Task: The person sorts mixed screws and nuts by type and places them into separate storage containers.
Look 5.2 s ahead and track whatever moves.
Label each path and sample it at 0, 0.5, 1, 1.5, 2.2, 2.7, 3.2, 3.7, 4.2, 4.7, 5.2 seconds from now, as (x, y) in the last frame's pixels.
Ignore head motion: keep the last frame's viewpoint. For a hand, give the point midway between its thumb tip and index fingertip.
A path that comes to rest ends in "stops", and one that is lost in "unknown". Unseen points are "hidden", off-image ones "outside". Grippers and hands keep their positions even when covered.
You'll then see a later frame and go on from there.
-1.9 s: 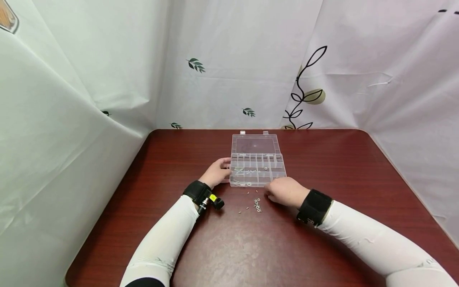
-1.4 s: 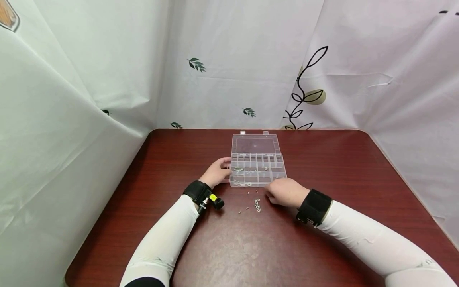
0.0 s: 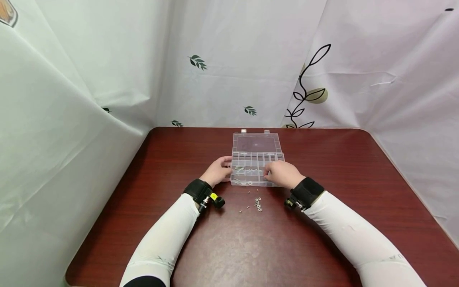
small silver nut: (260, 199) (260, 199) (260, 199) (260, 199) hidden hidden (259, 198) (260, 199) (259, 194) (267, 174) (268, 175)
right hand: (267, 179) (266, 180) (267, 178) (263, 191) (263, 202) (265, 201) (265, 202) (266, 202) (263, 196) (269, 178) (271, 179)

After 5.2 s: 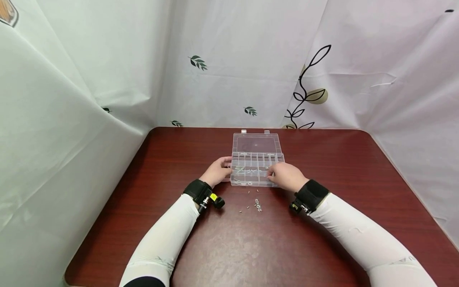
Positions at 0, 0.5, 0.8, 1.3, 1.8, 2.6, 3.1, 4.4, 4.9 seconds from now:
small silver nut: (257, 200) (257, 200) (257, 200) (257, 200) (257, 200) (257, 200) (263, 178) (267, 175) hidden
right hand: (271, 179) (267, 179) (260, 195) (259, 204) (259, 205) (262, 204) (265, 181) (269, 177) (266, 204)

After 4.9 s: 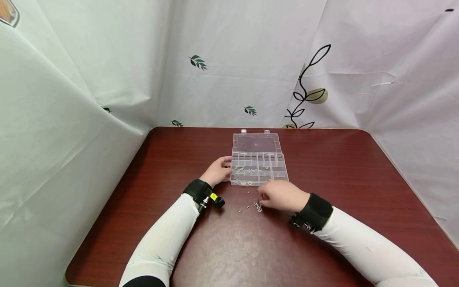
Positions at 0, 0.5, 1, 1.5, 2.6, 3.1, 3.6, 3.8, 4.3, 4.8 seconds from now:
small silver nut: (260, 210) (259, 209) (259, 208) (258, 208) (259, 207) (261, 178) (267, 165) (267, 166) (267, 167) hidden
right hand: (265, 204) (263, 212) (263, 208) (262, 208) (263, 208) (265, 179) (271, 167) (270, 170) stops

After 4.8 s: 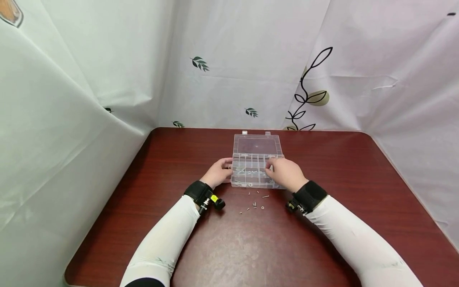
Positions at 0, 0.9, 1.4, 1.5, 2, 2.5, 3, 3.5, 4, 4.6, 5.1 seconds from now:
short silver screw: (255, 204) (255, 204) (254, 203) (254, 202) (255, 179) (255, 166) (255, 167) (256, 166) hidden hidden hidden
right hand: (269, 171) (259, 207) (259, 207) (259, 205) (258, 181) (262, 167) (260, 168) (258, 168) (259, 181) (269, 209) (269, 208)

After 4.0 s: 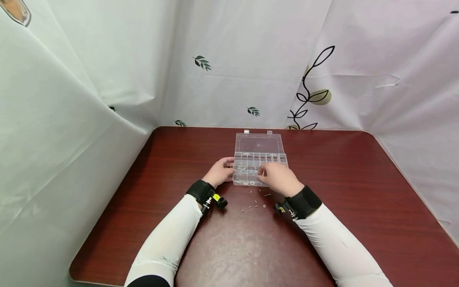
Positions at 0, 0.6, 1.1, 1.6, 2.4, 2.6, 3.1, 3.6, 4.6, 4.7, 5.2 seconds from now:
small silver nut: (264, 206) (264, 206) (264, 206) (263, 205) (272, 177) (272, 177) (273, 177) hidden hidden hidden hidden
right hand: (261, 179) (270, 207) (270, 207) (271, 205) (277, 179) (276, 180) (276, 181) (270, 191) (273, 198) stops

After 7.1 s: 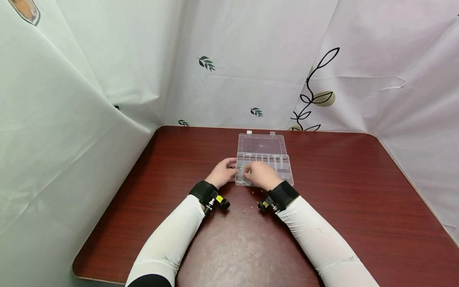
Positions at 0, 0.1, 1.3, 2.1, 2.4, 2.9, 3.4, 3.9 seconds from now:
short silver screw: (258, 207) (258, 207) (258, 207) (259, 207) (261, 198) (278, 170) (284, 168) (285, 168)
right hand: (246, 177) (246, 176) (263, 207) (263, 209) (265, 199) (283, 173) (288, 172) (288, 171)

